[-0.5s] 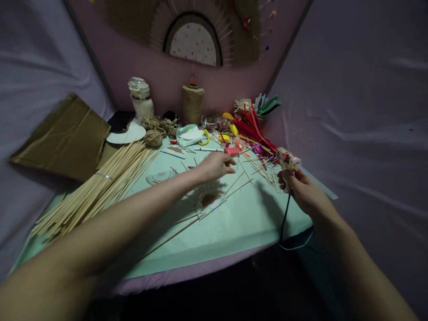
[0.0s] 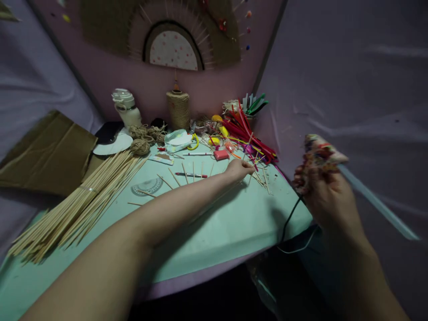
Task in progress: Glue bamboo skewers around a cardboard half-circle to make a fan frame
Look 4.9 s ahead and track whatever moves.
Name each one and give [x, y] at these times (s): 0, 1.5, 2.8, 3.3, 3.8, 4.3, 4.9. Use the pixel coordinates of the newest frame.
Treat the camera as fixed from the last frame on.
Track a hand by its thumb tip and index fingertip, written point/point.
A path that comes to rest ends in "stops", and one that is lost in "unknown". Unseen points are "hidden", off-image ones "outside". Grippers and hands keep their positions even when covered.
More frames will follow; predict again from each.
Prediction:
colorful patterned hot glue gun: [321, 156] [199, 198] [193, 197] [194, 196] [195, 197] [198, 197] [199, 199]
short bamboo skewer: [245, 155] [182, 193] [184, 196] [184, 196] [186, 196] stops
left hand: [257, 170]/[255, 172] [176, 194]/[180, 194] stops
right hand: [305, 165]/[301, 169] [196, 202]/[212, 217] [188, 200]/[205, 212] [190, 201]/[207, 212] [191, 201]/[208, 211] [195, 202]/[210, 213] [196, 205]/[213, 217]

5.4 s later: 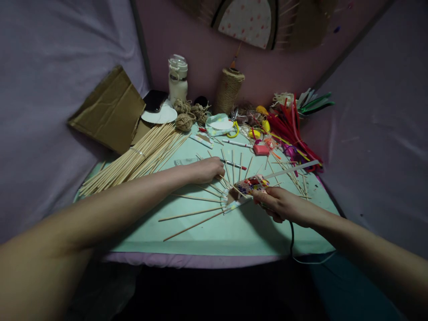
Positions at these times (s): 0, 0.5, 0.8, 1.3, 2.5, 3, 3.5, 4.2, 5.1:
right hand: [251, 190]/[262, 207] [245, 194]/[259, 212] [245, 196]/[253, 210] [246, 198]/[256, 212] [249, 198]/[261, 213] [247, 197]/[256, 209] [246, 197]/[249, 207] [248, 197]/[251, 208] [248, 197]/[247, 207]

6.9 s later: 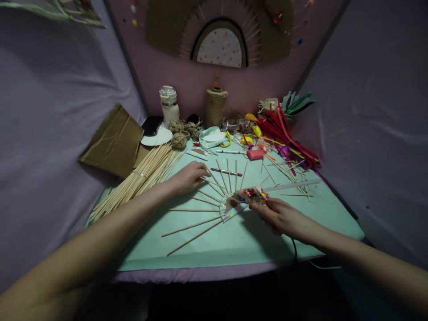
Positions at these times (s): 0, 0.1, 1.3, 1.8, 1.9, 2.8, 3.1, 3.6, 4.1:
short bamboo skewer: hidden hidden [194, 176] [196, 165] [197, 164] [207, 190] [208, 193] stops
left hand: [204, 178]/[210, 177] [202, 176]/[208, 173] [201, 164]/[192, 155] [192, 160]/[191, 159] [190, 162]/[190, 163] [193, 178]/[194, 179] [197, 182]/[198, 185] stops
right hand: [249, 202]/[264, 217] [251, 202]/[267, 217] [251, 207]/[257, 219] [253, 206]/[266, 219] [253, 206]/[266, 219] [241, 199]/[257, 209] [240, 198]/[253, 209] [243, 201]/[254, 213] [243, 201]/[254, 213]

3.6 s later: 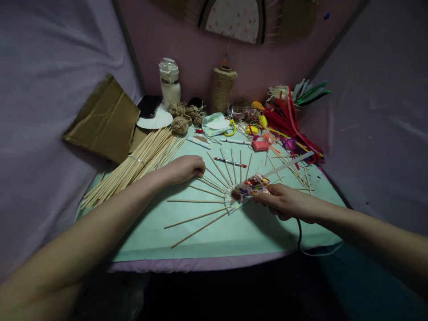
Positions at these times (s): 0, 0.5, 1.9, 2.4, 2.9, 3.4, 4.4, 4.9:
colorful patterned hot glue gun: [252, 186] [252, 186] [248, 186] [249, 187] [255, 187] [260, 188] [261, 189] [255, 189]
right hand: [251, 193]/[260, 206] [252, 193]/[261, 206] [247, 193]/[263, 207] [248, 194]/[270, 209] [252, 193]/[270, 206] [259, 195]/[278, 211] [259, 196]/[280, 215] [254, 196]/[258, 207]

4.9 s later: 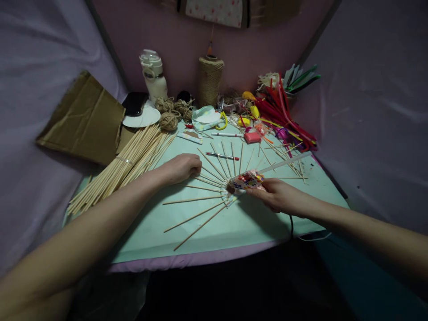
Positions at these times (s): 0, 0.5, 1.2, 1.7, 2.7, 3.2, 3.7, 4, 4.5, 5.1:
left hand: [193, 170]/[195, 176] [193, 171]/[195, 176] [194, 171]/[196, 176] [195, 170]/[195, 176] [192, 171]/[195, 176] [193, 170]/[196, 176] [157, 129]/[160, 129] [187, 178]/[193, 162] unknown
right hand: [244, 188]/[250, 199] [242, 188]/[248, 198] [241, 188]/[252, 199] [240, 188]/[258, 198] [240, 188]/[248, 198] [239, 188]/[248, 198] [241, 189]/[247, 197] [241, 188]/[245, 197] [241, 189]/[249, 199] [240, 189]/[237, 193]

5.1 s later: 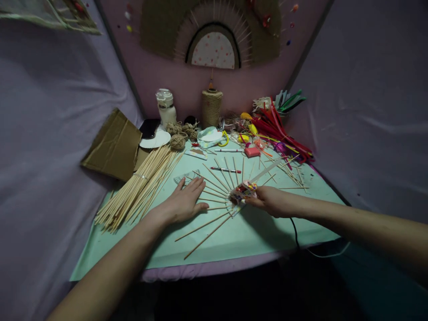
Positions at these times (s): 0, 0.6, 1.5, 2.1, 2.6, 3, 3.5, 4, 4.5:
colorful patterned hot glue gun: [243, 192] [244, 192] [248, 191] [300, 178] [318, 184] [306, 187] [316, 193] stops
left hand: [207, 204]/[207, 184] [207, 205]/[206, 183] [206, 203]/[206, 182] [254, 294]/[258, 251] [237, 263]/[247, 249] [228, 264]/[235, 246] [209, 257]/[214, 241] [220, 260]/[224, 240] [208, 239]/[208, 223]
right hand: [242, 198]/[241, 203] [242, 198]/[239, 201] [246, 196]/[258, 208] [290, 186]/[294, 201] [316, 192]/[316, 189] [307, 193]/[311, 187] [274, 198]/[270, 190] [258, 177]/[255, 173] [275, 200]/[269, 196]

